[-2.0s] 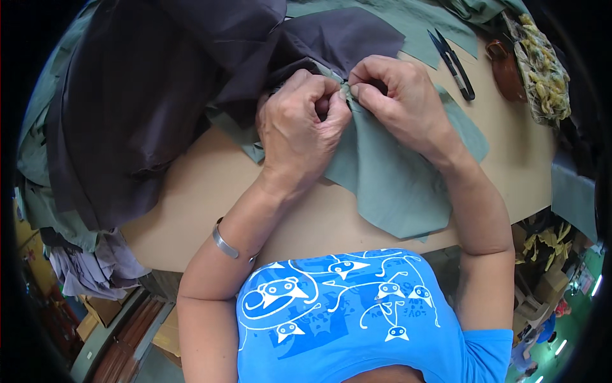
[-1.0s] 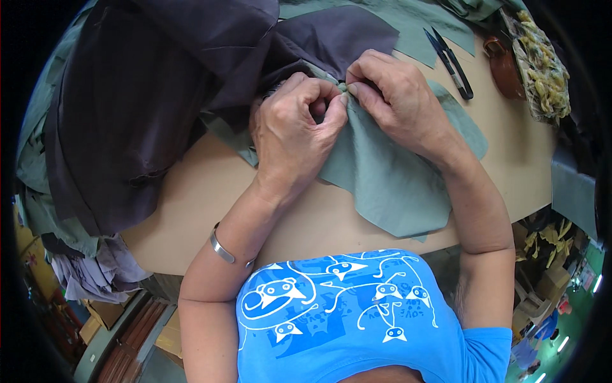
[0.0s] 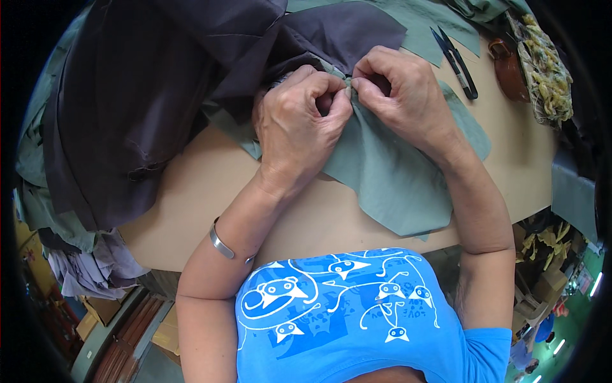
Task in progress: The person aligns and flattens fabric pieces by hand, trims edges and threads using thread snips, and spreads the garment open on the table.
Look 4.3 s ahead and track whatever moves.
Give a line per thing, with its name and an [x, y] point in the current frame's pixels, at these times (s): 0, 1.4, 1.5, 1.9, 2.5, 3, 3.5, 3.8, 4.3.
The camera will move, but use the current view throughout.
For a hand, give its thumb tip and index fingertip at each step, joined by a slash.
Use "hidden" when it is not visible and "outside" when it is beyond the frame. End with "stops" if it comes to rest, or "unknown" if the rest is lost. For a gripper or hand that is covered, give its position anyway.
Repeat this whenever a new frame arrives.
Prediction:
dark purple and green garment: [239, 81] [239, 75] [241, 71] [245, 72] [242, 71] [216, 69] [206, 74] [215, 77] [214, 76]
left hand: [343, 94]/[338, 95] [333, 94]/[330, 85] [335, 105]/[341, 85] [303, 120]/[328, 101] [327, 131]/[331, 107] [320, 50]/[308, 35] [311, 53]/[303, 42] [331, 62]/[312, 47] [326, 53]/[320, 37]
right hand: [362, 80]/[362, 76] [375, 72]/[372, 66] [382, 65]/[378, 60] [385, 62]/[377, 33] [386, 77]/[374, 61] [380, 121]/[365, 93] [377, 115]/[360, 91] [375, 120]/[359, 93] [373, 130]/[360, 111]

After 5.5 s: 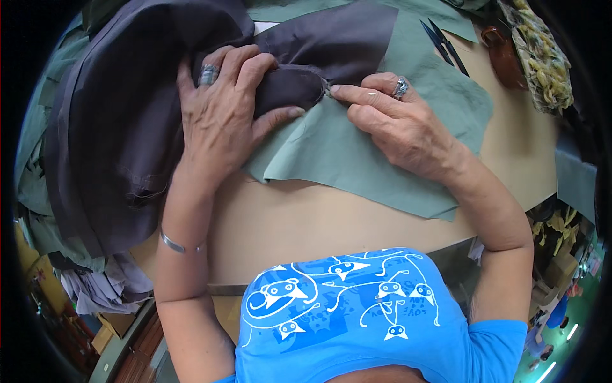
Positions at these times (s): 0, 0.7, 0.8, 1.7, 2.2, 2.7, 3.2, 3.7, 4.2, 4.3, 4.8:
dark purple and green garment: [268, 94] [266, 83] [265, 84] [214, 68] [204, 83] [207, 86] [211, 80] [215, 83] [219, 86] [218, 86] [217, 92]
left hand: [281, 103]/[267, 61] [258, 78]/[276, 46] [256, 79]/[276, 46] [269, 133]/[278, 121] [270, 131]/[301, 111] [283, 131]/[301, 111] [269, 127]/[297, 107] [275, 136]/[304, 115] [357, 121]/[352, 115] [346, 99]/[337, 98] [349, 131]/[349, 123]
right hand: [361, 124]/[355, 118] [361, 124]/[356, 117] [361, 124]/[354, 116] [358, 124]/[351, 116] [361, 113]/[351, 108] [361, 117]/[353, 112] [373, 126]/[364, 118] [351, 145]/[349, 133] [345, 155]/[335, 151] [345, 156]/[335, 152] [345, 162]/[335, 158]

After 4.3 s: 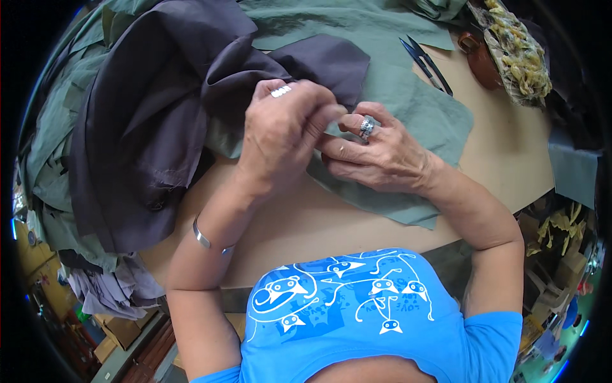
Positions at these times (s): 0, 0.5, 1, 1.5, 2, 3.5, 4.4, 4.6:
dark purple and green garment: [229, 105] [229, 110] [242, 93] [243, 89] [236, 92] [241, 114] [244, 117] [248, 114]
black thread snips: [428, 67] [428, 67] [428, 67] [428, 67] [426, 64] [403, 128] [418, 146] [448, 160]
left hand: [335, 113]/[328, 113] [340, 141]/[339, 133] [317, 149]/[322, 110] [306, 142]/[319, 111] [322, 137]/[317, 94] [301, 136]/[353, 109] [299, 137]/[356, 114] [301, 133]/[360, 112]
right hand: [340, 164]/[331, 161] [340, 170]/[331, 167] [350, 145]/[340, 126] [452, 173]/[447, 159] [430, 78]/[438, 68] [389, 138]/[396, 127] [405, 150]/[410, 140] [434, 161]/[439, 154]

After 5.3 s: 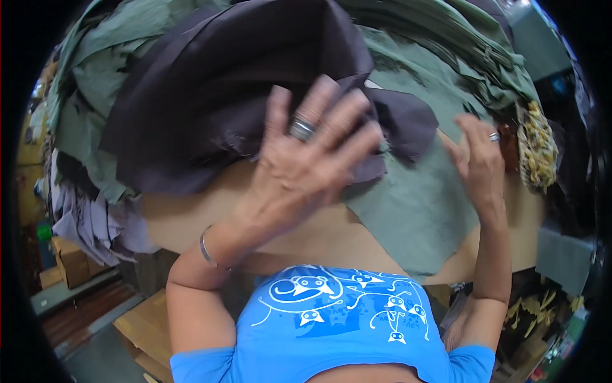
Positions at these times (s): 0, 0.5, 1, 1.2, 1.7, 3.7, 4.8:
dark purple and green garment: [258, 110] [283, 72] [252, 76] [216, 41] [217, 77] [295, 125] [286, 79]
left hand: [341, 162]/[369, 128] outside unknown
right hand: [450, 143]/[458, 117] [480, 98]/[473, 78] [329, 93]/[318, 83] [416, 76]/[423, 74] [329, 97]/[323, 49] [428, 138]/[427, 136] [375, 111]/[375, 103]

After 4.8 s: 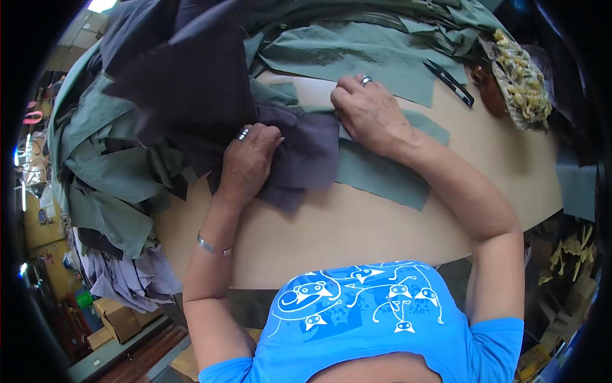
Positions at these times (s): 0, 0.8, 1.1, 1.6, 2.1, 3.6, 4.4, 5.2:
dark purple and green garment: [244, 110] [254, 117] [253, 105] [255, 85] [248, 82] [250, 94] [270, 129] [289, 129]
left hand: [274, 142]/[276, 134] [316, 177]/[322, 157] [280, 136]/[285, 121] [285, 119]/[297, 104] [246, 115]/[246, 95] [298, 159]/[290, 106] [343, 210]/[352, 196] [349, 216]/[359, 203]
right hand: [338, 107]/[336, 99] [344, 111]/[350, 109] [352, 99]/[354, 101] [374, 71]/[373, 80] [281, 103]/[269, 92] [350, 129]/[333, 92] [384, 135]/[375, 92] [384, 127]/[373, 114]

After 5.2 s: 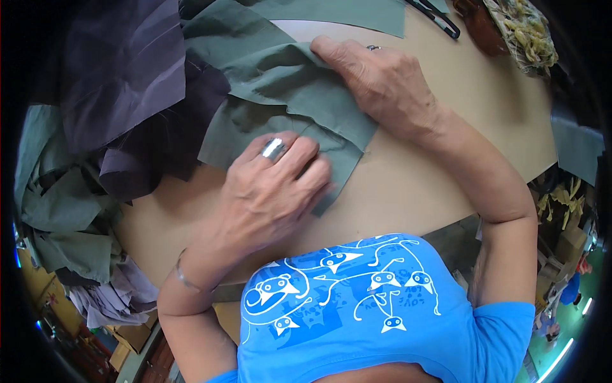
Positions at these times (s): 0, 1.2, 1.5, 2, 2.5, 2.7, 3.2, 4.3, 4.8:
left hand: [309, 187]/[317, 171] [351, 158]/[354, 148] stops
right hand: [339, 67]/[321, 52] [382, 146]/[381, 138] [382, 144]/[378, 138] [382, 142]/[381, 138] [384, 142]/[379, 138] [386, 145]/[378, 141] [384, 148]/[377, 142] [381, 142]/[377, 138] [381, 141]/[377, 137]

